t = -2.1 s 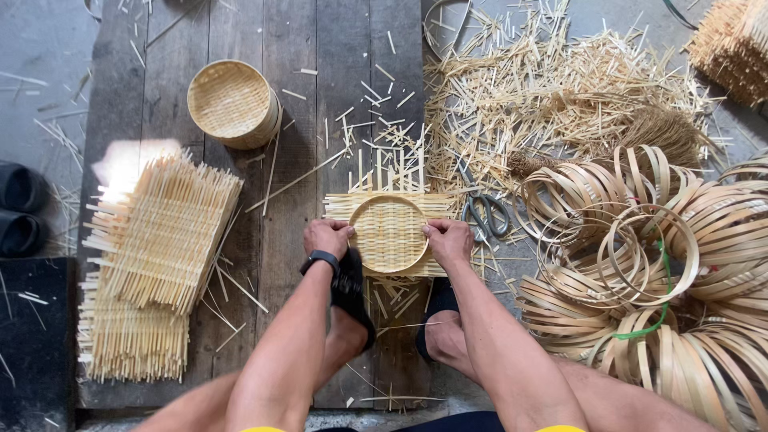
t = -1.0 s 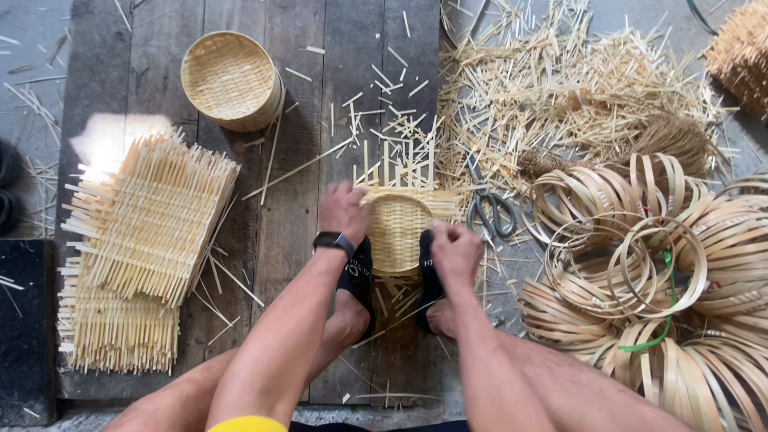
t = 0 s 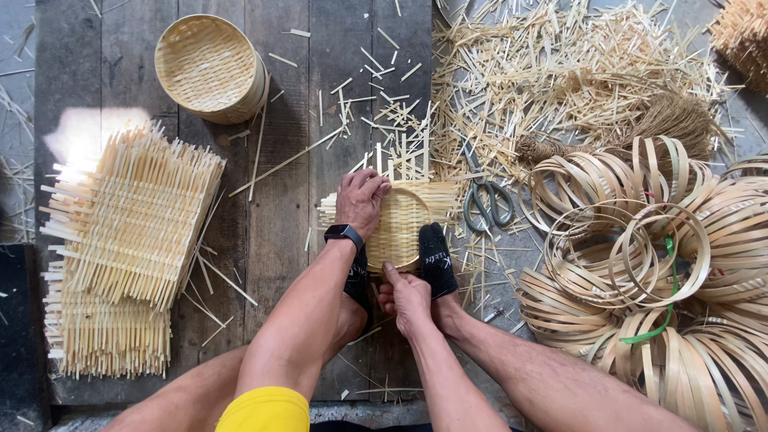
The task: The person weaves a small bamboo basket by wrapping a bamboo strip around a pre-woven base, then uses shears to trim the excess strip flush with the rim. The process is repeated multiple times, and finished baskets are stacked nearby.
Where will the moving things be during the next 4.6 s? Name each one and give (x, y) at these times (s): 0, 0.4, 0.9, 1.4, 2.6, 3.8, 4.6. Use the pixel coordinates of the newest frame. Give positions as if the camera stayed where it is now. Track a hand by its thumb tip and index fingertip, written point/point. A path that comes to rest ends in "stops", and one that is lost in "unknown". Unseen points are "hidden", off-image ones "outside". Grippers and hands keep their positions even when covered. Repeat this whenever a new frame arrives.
metal shears: (484, 196) (484, 196) (484, 196) (484, 196) (484, 196) (463, 217) (440, 225)
left hand: (388, 186)/(386, 181) (386, 183)/(383, 181) (383, 182)/(381, 181) (382, 179)/(381, 180) (355, 205)/(343, 195) (405, 251)/(362, 201) (416, 241)/(376, 201)
right hand: (388, 265)/(387, 278) (384, 264)/(385, 278) (385, 258)/(393, 278) (393, 182)/(393, 180) (395, 163)/(399, 179) (463, 247)/(472, 236) (444, 242)/(464, 233)

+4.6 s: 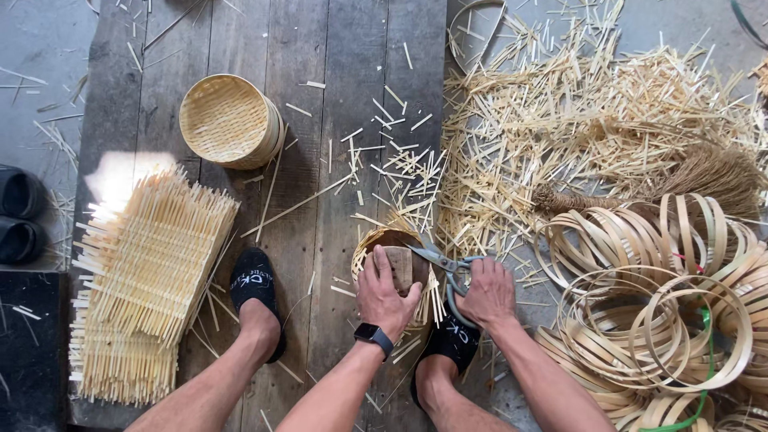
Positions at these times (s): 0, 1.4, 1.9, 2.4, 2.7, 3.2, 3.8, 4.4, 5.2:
metal shears: (450, 269) (447, 260) (451, 264) (449, 262) (453, 265) (456, 265) (450, 267) (450, 263) (459, 255)
round wooden mold with block handle: (394, 266) (399, 278) (395, 268) (397, 275) (389, 273) (391, 275) (382, 273) (387, 275) (388, 282)
left hand: (417, 288)/(375, 246) (388, 304)/(411, 254) (413, 288)/(381, 244) (402, 303)/(396, 252) (411, 293)/(385, 245) (404, 297)/(391, 245) (411, 289)/(392, 248) (403, 304)/(410, 264) (389, 317)/(413, 287)
right hand: (454, 287)/(478, 278) (463, 275)/(474, 263) (452, 276)/(476, 266) (463, 273)/(477, 265) (474, 269)/(479, 267) (478, 269)/(484, 268) (465, 272)/(475, 266) (459, 272)/(476, 266) (467, 268)/(481, 273)

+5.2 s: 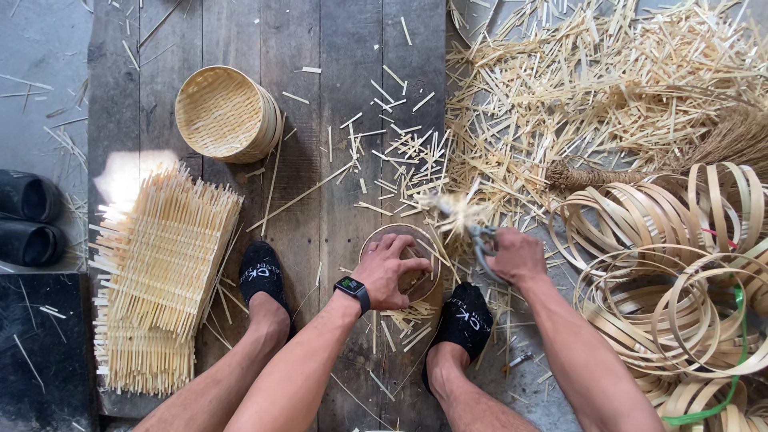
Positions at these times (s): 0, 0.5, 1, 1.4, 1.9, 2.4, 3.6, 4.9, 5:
woven bamboo base: (400, 263) (409, 264) (413, 266) (406, 264) (406, 274) (403, 264) (370, 256) (209, 114) (211, 113)
bamboo rim hoop: hidden (410, 264) (413, 266) (407, 263) (406, 274) (403, 264) (370, 256) (207, 114) (209, 113)
metal shears: (475, 233) (508, 229) stops
round wooden mold with block handle: (402, 263) (407, 268) (407, 268) (407, 268) (405, 270) (403, 262) (449, 294) (457, 295) (458, 294)
left hand: (402, 300)/(426, 268) (410, 231)/(403, 222) (416, 230)/(411, 222) (370, 242)/(366, 243) (373, 259)/(367, 257) (385, 283)/(391, 283) (334, 230)/(335, 230) (224, 160)/(231, 150) (225, 161)/(234, 150)
right hand: (485, 245)/(500, 250) (449, 262)/(453, 252) (439, 259)/(444, 258) (466, 249)/(470, 252) (439, 276)/(443, 280) (432, 282)/(429, 284) (464, 297)/(450, 283) (479, 300)/(469, 285) (479, 299)/(470, 283)

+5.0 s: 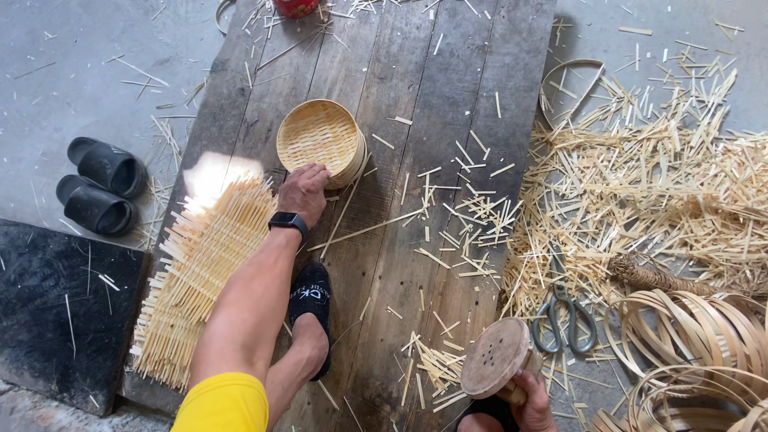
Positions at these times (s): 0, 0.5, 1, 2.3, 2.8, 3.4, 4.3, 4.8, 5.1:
round wooden mold with block handle: (499, 359) (490, 359) (447, 315) hidden hidden hidden hidden hidden hidden
woven bamboo base: (216, 250) (216, 250) (216, 250) (439, 311) (450, 311) (451, 309) (456, 301) (460, 291) (455, 343)
left hand: (317, 181)/(327, 173) (345, 203)/(348, 182) (422, 287)/(421, 280) (419, 372)/(444, 346) (412, 309)/(392, 273) (407, 293)/(398, 279) (428, 330)/(460, 297) (450, 334)/(469, 295) (527, 347)/(528, 312)
right hand: (522, 370)/(512, 351) (510, 367)/(501, 343) (487, 318)/(472, 317) (515, 314)/(492, 306) (490, 323)/(495, 310) (494, 321)/(501, 309) (498, 310)/(504, 301) outside outside

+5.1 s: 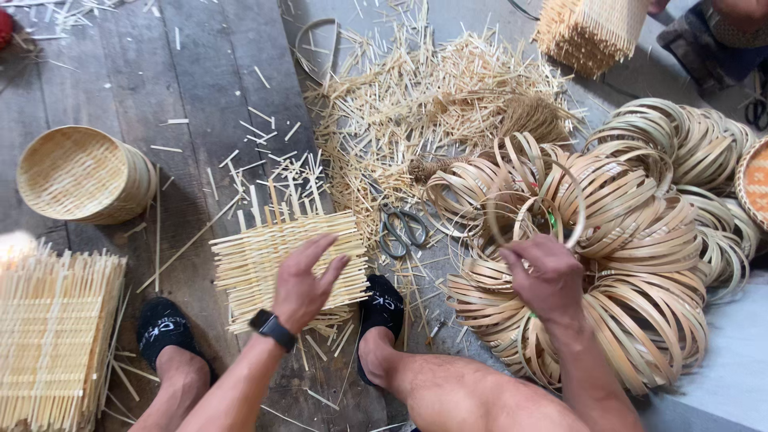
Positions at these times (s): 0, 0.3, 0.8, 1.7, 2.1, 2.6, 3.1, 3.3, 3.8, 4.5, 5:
woven bamboo base: (289, 268) (289, 268) (289, 268) (289, 268) (289, 268) (289, 268) (289, 268) (289, 268) (289, 268) (288, 277) (272, 272)
bamboo rim hoop: (539, 206) (363, 284) (362, 380) (294, 297) (302, 306) (297, 278) (312, 269) stops
left hand: (346, 258)/(337, 234) (332, 233)/(356, 225) (293, 249)/(317, 317) (240, 255)/(253, 275) (252, 251)/(252, 277) (253, 270)/(246, 265) (274, 275)/(270, 269) (274, 275)/(268, 269) (278, 276)/(269, 271) (271, 268)/(266, 269) (273, 261)/(270, 256)
right hand: (501, 252)/(504, 250) (378, 319)/(384, 291) (319, 319)/(316, 303) (354, 225)/(334, 242) (340, 230)/(369, 260) (345, 249)/(347, 245) (351, 254)/(351, 246) (351, 254)/(351, 246) (350, 251)/(350, 243) (351, 250)/(355, 243) (322, 267)/(327, 235)

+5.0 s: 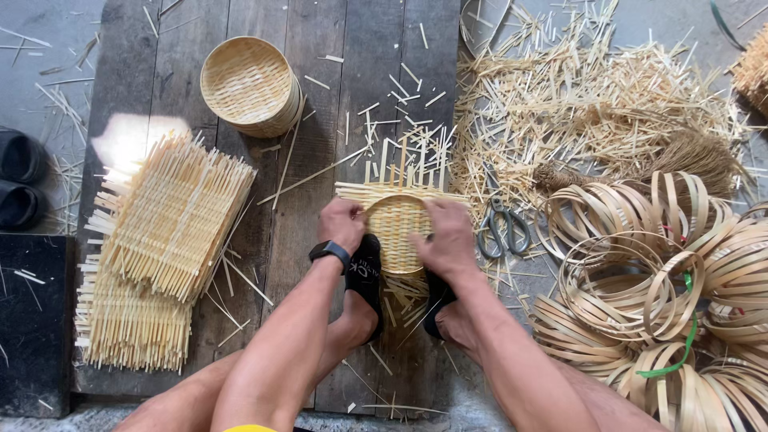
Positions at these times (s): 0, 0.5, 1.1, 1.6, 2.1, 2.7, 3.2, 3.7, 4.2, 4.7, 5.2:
metal shears: (499, 222) (499, 222) (499, 222) (499, 222) (499, 222) (499, 222) (499, 222) (499, 222) (476, 233) (502, 254) (489, 226)
round wooden mold with block handle: hidden hidden hidden hidden hidden hidden hidden (405, 242) (395, 240) (403, 234) (413, 219)
woven bamboo base: (397, 230) (406, 204) (402, 213) (399, 215) (399, 223) (393, 234) (401, 234) (419, 249) (403, 236) (407, 232) (420, 215)
bamboo rim hoop: (398, 234) (409, 221) (401, 228) (398, 229) (397, 236) (392, 243) hidden hidden hidden hidden hidden
left hand: (362, 216)/(359, 211) (401, 189)/(399, 187) (399, 186)/(394, 187) (399, 188)/(392, 193) (397, 191)/(382, 188) (359, 219)/(355, 225) (396, 217)/(384, 186) (382, 293)/(400, 281) (410, 262)/(367, 223) (409, 264)/(387, 210) (413, 249)/(414, 209)
right hand: (411, 239)/(426, 209) (380, 260)/(384, 221) (404, 192)/(403, 187) (415, 181)/(424, 188) (404, 174)/(406, 188) (363, 200)/(381, 203) (478, 171)/(481, 174) (496, 260)/(498, 260) (478, 264)/(489, 251) (512, 264)/(514, 259) (478, 249)/(482, 246)

